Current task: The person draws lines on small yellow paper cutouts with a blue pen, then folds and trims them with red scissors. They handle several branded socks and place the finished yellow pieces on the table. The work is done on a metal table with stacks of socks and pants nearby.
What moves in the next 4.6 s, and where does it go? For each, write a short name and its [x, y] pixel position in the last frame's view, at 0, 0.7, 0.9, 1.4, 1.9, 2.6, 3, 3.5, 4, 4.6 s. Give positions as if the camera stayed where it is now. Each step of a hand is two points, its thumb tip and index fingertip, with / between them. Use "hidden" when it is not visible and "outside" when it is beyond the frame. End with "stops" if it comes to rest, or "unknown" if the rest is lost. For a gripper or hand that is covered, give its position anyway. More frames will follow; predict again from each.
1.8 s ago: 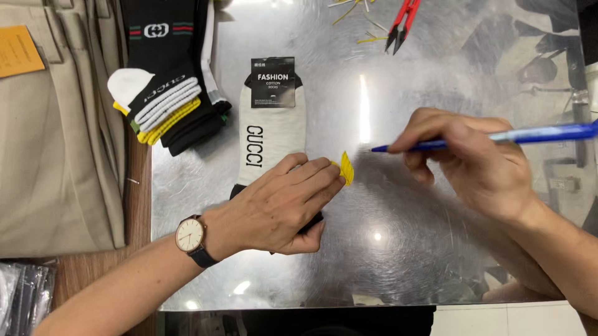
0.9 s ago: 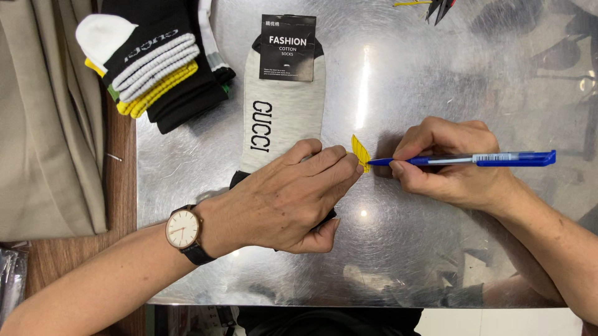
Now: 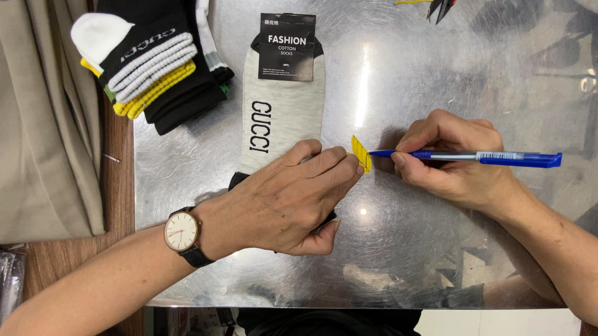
yellow leaf-shaped paper cutout: [361, 156] [364, 161] [364, 160] [364, 161] [365, 161] [367, 166] [366, 167] [366, 168] [366, 168] [369, 174]
left hand: [331, 219]/[341, 176] [332, 223]/[338, 188] [333, 224]/[337, 188] [334, 224]/[338, 188] [334, 224]/[339, 189] [335, 225]/[339, 194] [335, 225]/[338, 194] [335, 226]/[338, 194] [335, 226]/[345, 191] [337, 231]/[350, 190]
right hand: [397, 161]/[408, 155] [395, 175]/[407, 169] [395, 170]/[406, 162] [396, 167]/[408, 160] [396, 162]/[409, 156] [394, 174]/[405, 169] [392, 175]/[402, 168] [394, 164]/[405, 159] [398, 157]/[410, 153] [395, 181]/[411, 172]

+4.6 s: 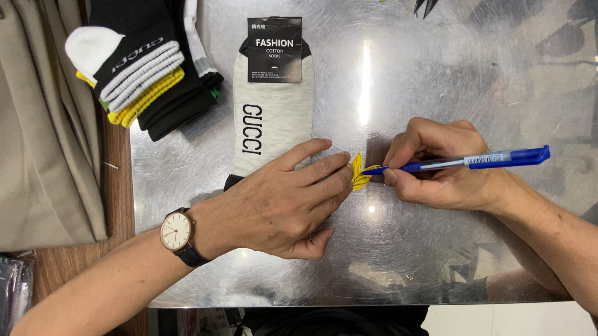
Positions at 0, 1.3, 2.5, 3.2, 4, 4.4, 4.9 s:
blue ballpoint pen: [456, 163] [456, 161] [447, 173] [447, 172] [448, 162] [441, 176] [442, 175]
left hand: [330, 230]/[343, 189] [334, 232]/[338, 191] [332, 231]/[329, 196] stops
right hand: [388, 178]/[403, 169] [389, 172]/[403, 163] [382, 185]/[396, 177] [381, 183]/[394, 174] [378, 172]/[393, 165] [377, 190]/[390, 184] [376, 188]/[388, 179]

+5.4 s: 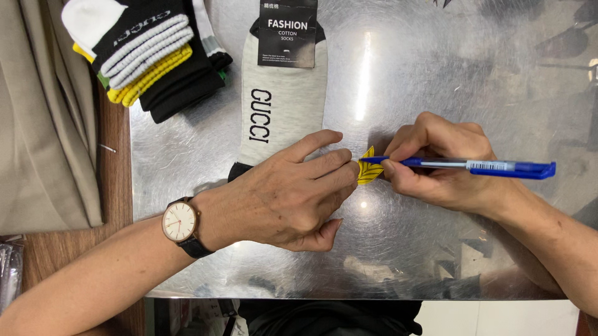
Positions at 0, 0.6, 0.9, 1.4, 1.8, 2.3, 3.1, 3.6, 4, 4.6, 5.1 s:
blue ballpoint pen: [458, 164] [460, 174] [457, 175] [458, 174] [458, 171] [455, 175] [460, 166] [465, 165] [469, 171] [455, 189] [465, 168]
right hand: [387, 167]/[404, 160] [387, 184]/[399, 178] [387, 182]/[398, 175] [388, 183]/[401, 176] [385, 171]/[401, 163] [385, 167]/[401, 159] [389, 154]/[408, 148] [391, 157]/[410, 151] [393, 166]/[410, 163] [386, 191]/[401, 186] [390, 170]/[405, 164]

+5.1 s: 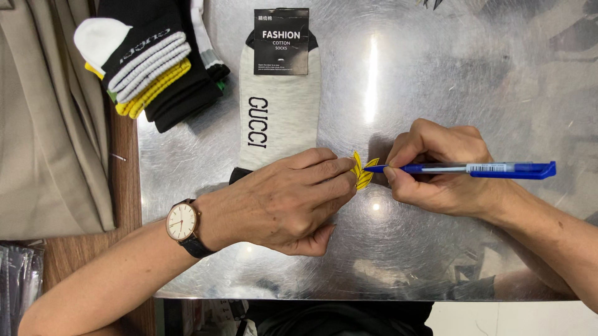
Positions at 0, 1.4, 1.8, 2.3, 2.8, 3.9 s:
blue ballpoint pen: [460, 169] [449, 161] [449, 162] [446, 174] [444, 176] [437, 85]
left hand: [331, 223]/[343, 193] [331, 227]/[328, 203] [330, 227]/[327, 204] [325, 224]/[351, 185] [323, 223]/[350, 186] [322, 220]/[340, 190]
right hand: [387, 171]/[401, 166] [382, 161]/[396, 153] [381, 165]/[396, 157] [379, 175]/[391, 168] [377, 187]/[388, 177] [453, 88]/[429, 78]

